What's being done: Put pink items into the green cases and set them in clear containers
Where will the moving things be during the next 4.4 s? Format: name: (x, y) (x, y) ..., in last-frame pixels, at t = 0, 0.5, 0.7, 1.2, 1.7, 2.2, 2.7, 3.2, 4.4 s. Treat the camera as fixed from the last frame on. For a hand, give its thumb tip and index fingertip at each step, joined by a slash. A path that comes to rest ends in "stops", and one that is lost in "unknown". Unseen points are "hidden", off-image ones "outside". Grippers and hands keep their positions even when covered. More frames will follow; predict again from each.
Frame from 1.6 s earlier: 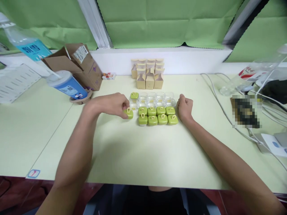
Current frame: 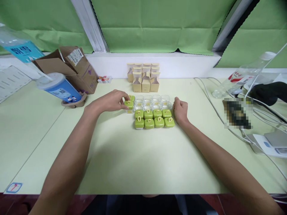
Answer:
green case with yellow loop: (139, 114) (139, 114) (139, 114) (139, 114) (139, 114) (139, 114) (138, 101) (139, 97) (140, 98)
left hand: (129, 109)/(129, 103) (129, 109)/(130, 103) (129, 109)/(129, 105) (128, 111)/(126, 108) (127, 110)/(125, 109) (135, 111)/(135, 112) (136, 96)/(136, 99) (138, 93)/(138, 95) (138, 95)/(138, 97)
right hand: (175, 96)/(178, 108) (174, 96)/(178, 108) (174, 96)/(178, 108) (175, 96)/(178, 108) (174, 97)/(173, 103) (172, 100)/(170, 104) stops

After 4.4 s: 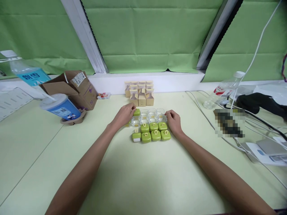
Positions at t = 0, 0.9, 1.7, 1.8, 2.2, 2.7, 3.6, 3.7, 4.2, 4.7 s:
green case with yellow loop: (136, 137) (136, 137) (136, 137) (136, 137) (136, 137) (136, 137) (134, 132) (135, 123) (136, 117) (136, 120)
left hand: (135, 109)/(135, 111) (131, 111)/(138, 110) (131, 113)/(138, 111) (131, 113)/(138, 111) (136, 113)/(138, 112) (135, 112)/(138, 109) (133, 137)/(134, 132) (135, 128)/(136, 122) (135, 122)/(137, 117) (136, 125)/(137, 119)

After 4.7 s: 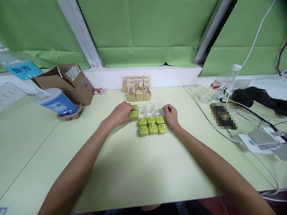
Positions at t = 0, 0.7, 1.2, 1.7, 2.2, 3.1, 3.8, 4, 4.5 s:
green case with yellow loop: (143, 122) (143, 122) (144, 122) (142, 108) (142, 104) (143, 107) stops
green case with yellow loop: (143, 131) (143, 131) (143, 131) (143, 131) (143, 131) (143, 131) (143, 131) (143, 131) (143, 123)
left hand: (133, 119)/(135, 113) (131, 115)/(131, 118) (142, 121)/(142, 120) (140, 102)/(141, 104) (140, 101)/(143, 103) (143, 107)/(143, 108) (143, 107)/(143, 108) (144, 107)/(144, 106) (144, 148)/(145, 141)

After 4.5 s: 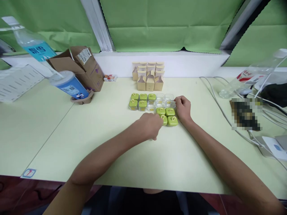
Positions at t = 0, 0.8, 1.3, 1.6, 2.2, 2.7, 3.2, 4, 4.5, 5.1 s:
green case with yellow loop: (152, 119) (153, 101) (152, 101) (152, 101) (152, 101) (152, 103) stops
green case with yellow loop: (161, 111) (161, 111) (161, 111) (161, 111) (161, 111) (161, 111) (161, 111) (159, 107) (161, 91) (161, 95)
left hand: (151, 138)/(152, 131) (152, 106)/(155, 99) (151, 105)/(153, 100) (151, 105)/(153, 101) (152, 106)/(151, 103) (151, 107)/(151, 103) (151, 106)/(149, 105) (152, 113)/(155, 92) (151, 111)/(154, 93) (155, 110)/(157, 93)
right hand: (176, 98)/(174, 102) (176, 98)/(174, 102) (176, 98)/(175, 102) (176, 97)/(175, 102) (176, 97)/(174, 102) (176, 98)/(174, 102) (179, 95)/(176, 101) (161, 104)/(163, 105) (160, 87)/(163, 89) (162, 92)/(162, 93)

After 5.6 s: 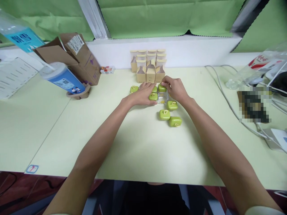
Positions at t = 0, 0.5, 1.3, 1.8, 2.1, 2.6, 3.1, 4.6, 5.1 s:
green case with yellow loop: (165, 115) (165, 115) (163, 112) (166, 98) (164, 91) (164, 93) (164, 94) (163, 97) (163, 98)
left hand: (157, 104)/(159, 85) (158, 104)/(159, 85) (158, 104)/(157, 76) (132, 70)/(136, 77) (135, 71)/(139, 80) (143, 75)/(143, 81) (144, 76)/(143, 82) (133, 71)/(138, 79) (132, 72)/(140, 82)
right hand: (163, 83)/(161, 85) (162, 87)/(159, 87) (157, 115)/(160, 105) (164, 107)/(164, 100) (167, 98)/(162, 90) (166, 99)/(161, 93) (167, 98)/(162, 94) (164, 101)/(162, 97) (157, 79)/(158, 77)

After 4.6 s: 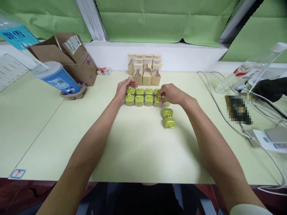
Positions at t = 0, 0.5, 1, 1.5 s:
right hand: (160, 104)/(158, 99) (153, 83)/(154, 81) (152, 89)/(155, 85) (169, 110)/(168, 105)

